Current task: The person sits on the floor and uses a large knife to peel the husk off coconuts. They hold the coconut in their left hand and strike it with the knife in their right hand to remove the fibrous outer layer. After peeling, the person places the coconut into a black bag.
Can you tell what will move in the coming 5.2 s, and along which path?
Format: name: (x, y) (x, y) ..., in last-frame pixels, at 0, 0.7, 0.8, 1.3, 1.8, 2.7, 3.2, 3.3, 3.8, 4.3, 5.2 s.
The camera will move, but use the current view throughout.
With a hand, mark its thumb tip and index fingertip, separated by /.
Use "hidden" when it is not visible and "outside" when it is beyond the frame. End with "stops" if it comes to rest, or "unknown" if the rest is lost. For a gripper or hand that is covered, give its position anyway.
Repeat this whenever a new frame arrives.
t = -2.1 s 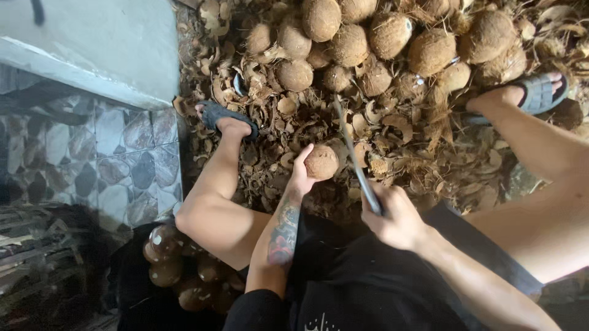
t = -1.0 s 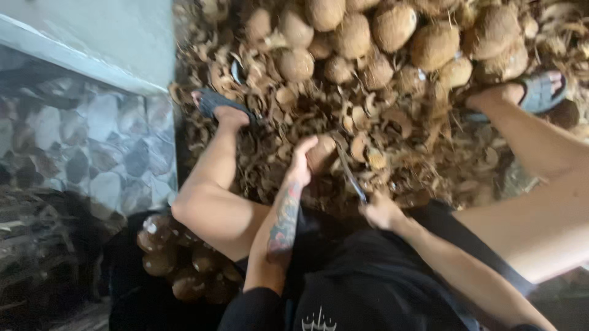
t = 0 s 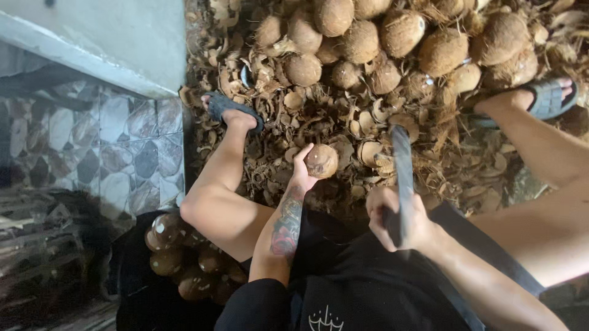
large curved knife: (403, 184) (378, 201) (356, 178) (360, 201) (405, 170) (381, 184) (362, 183) (371, 182) (357, 178) (400, 215) (365, 178)
brown coconut with white spots: (321, 161) (323, 155) (325, 157) (328, 158) (325, 155) (330, 159) (330, 161) (334, 162) (323, 153) (326, 154) (332, 160)
left hand: (314, 148)/(322, 151) (314, 140)/(324, 147) (315, 138)/(324, 145) (320, 142)/(328, 151) (315, 136)/(330, 146) (323, 141)/(328, 141) (327, 146)/(331, 149) (329, 147)/(333, 149) (318, 139)/(320, 141) (321, 137)/(327, 146) (325, 142)/(333, 146)
right hand: (372, 218)/(373, 220) (365, 225)/(375, 218) (364, 214)/(377, 223) (372, 217)/(373, 209) (373, 216)/(375, 218) (377, 212)/(385, 231) (379, 217)/(384, 217) (384, 216)/(394, 231) (375, 216)/(370, 209) (376, 219)/(379, 221) (374, 221)/(383, 227)

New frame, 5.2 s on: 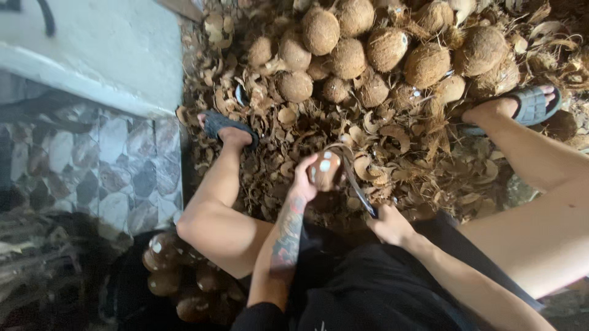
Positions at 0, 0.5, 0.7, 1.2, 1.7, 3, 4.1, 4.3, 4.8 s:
large curved knife: (357, 187) (371, 210) (373, 190) (369, 199) (347, 177) (359, 186) (376, 154) (372, 141) (373, 152)
brown coconut with white spots: (325, 170) (323, 170) (321, 166) (325, 163) (317, 155) (323, 179) (320, 169) (319, 159) (199, 180)
left hand: (317, 153)/(326, 156) (314, 153)/(321, 157) (307, 149)/(318, 150) (316, 149)/(321, 153) (311, 152)/(309, 147) (320, 159)/(322, 164) (311, 152)/(317, 159) (306, 144)/(313, 147) (176, 199)/(183, 181)
right hand: (368, 229)/(377, 235) (366, 235)/(372, 233) (370, 219)/(380, 239) (366, 220)/(378, 239) (352, 219)/(357, 221) (367, 227)/(379, 226) (380, 186)/(385, 173) (359, 167)/(360, 158) (207, 193)/(201, 169)

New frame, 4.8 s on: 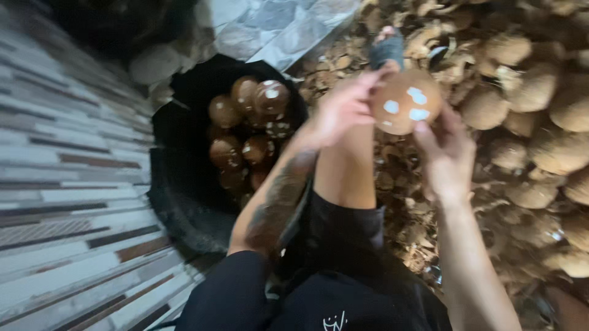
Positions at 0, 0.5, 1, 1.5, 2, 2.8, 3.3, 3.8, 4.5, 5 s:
large curved knife: (476, 229) (464, 235) (464, 235) (464, 235) (464, 235) (451, 233) (514, 245) (551, 275) (494, 258) (465, 265)
brown coconut with white spots: (406, 101) (233, 121) (237, 127) (241, 133) stops
light brown coconut: (572, 101) (572, 101) (572, 101) (572, 101) (572, 101) (588, 108) (492, 143) (438, 166) (430, 175) (430, 183)
left hand: (367, 90)/(382, 81) (183, 105)/(223, 109) (199, 106)/(229, 119) (219, 44)/(252, 53) (524, 97)/(504, 107) outside (516, 113)/(527, 140) (447, 138)/(464, 156) (443, 154)/(450, 161) (448, 159)/(451, 167)
right hand: (415, 126)/(426, 98) (244, 129)/(254, 114) (246, 142)/(249, 125) (302, 95)/(291, 68) (574, 230)/(565, 223) (422, 257)/(427, 257) (482, 256)/(473, 257) (471, 278)/(477, 287) (441, 283)/(440, 296) (434, 274)/(423, 292)

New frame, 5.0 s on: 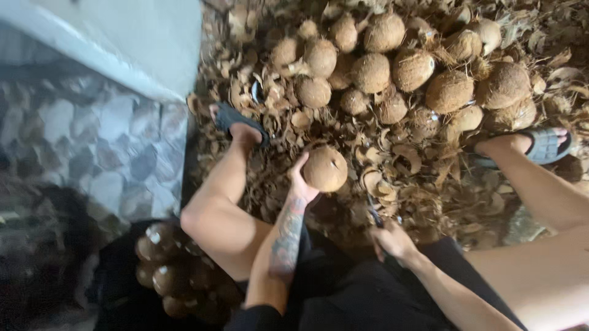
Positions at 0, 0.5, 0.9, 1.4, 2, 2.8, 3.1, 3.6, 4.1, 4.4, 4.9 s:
large curved knife: (375, 211) (358, 199) (406, 236) (387, 194) (390, 198) (374, 207) (370, 183) (367, 190) (380, 209) (429, 218) (383, 206)
left hand: (302, 154)/(316, 152) (312, 158)/(324, 161) (318, 156)/(325, 159) (307, 155)/(321, 158) (304, 155)/(316, 158) (315, 157)/(324, 161) (303, 155)/(314, 157) (298, 153)/(310, 155) (307, 156)/(317, 157) (313, 165)/(315, 168) (312, 158)/(319, 161)
right hand: (370, 235)/(377, 256) (364, 236)/(368, 241) (365, 245)/(364, 250) (372, 236)/(379, 248) (377, 232)/(381, 243) (365, 238)/(372, 250) (371, 234)/(381, 251) (372, 234)/(380, 248) (372, 236)/(377, 255) (376, 240)/(377, 231) (372, 239)/(376, 241)

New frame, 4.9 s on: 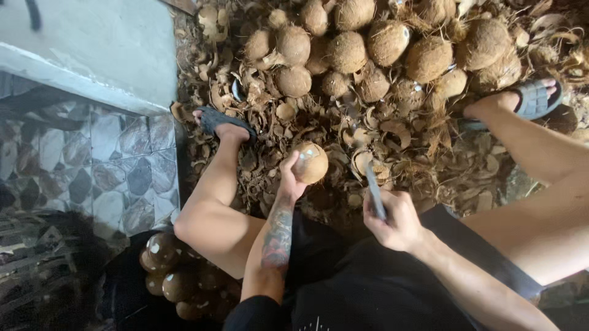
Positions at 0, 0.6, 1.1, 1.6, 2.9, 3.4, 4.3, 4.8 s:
large curved knife: (373, 186) (368, 178) (359, 162) (365, 175) (368, 186) (357, 159) (395, 188) (334, 184)
right hand: (368, 220)/(373, 221) (361, 217)/(368, 217) (367, 211)/(380, 221) (379, 215)/(389, 227) (364, 226)/(373, 229) (367, 216)/(375, 222) (365, 221)/(368, 231) (350, 233)/(355, 236)

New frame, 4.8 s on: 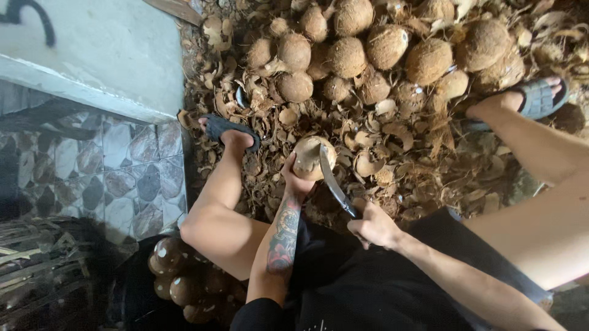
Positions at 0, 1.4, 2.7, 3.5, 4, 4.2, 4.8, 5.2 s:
large curved knife: (335, 187) (363, 188) (366, 180) (391, 171) (346, 180) (365, 158) (351, 179) (368, 154)
right hand: (351, 235)/(355, 239) (369, 221)/(378, 235) (373, 222)/(386, 242) (374, 217)/(379, 220) (364, 226)/(373, 242) (349, 193)/(352, 201) (373, 229)/(384, 240) (348, 207)/(350, 208)

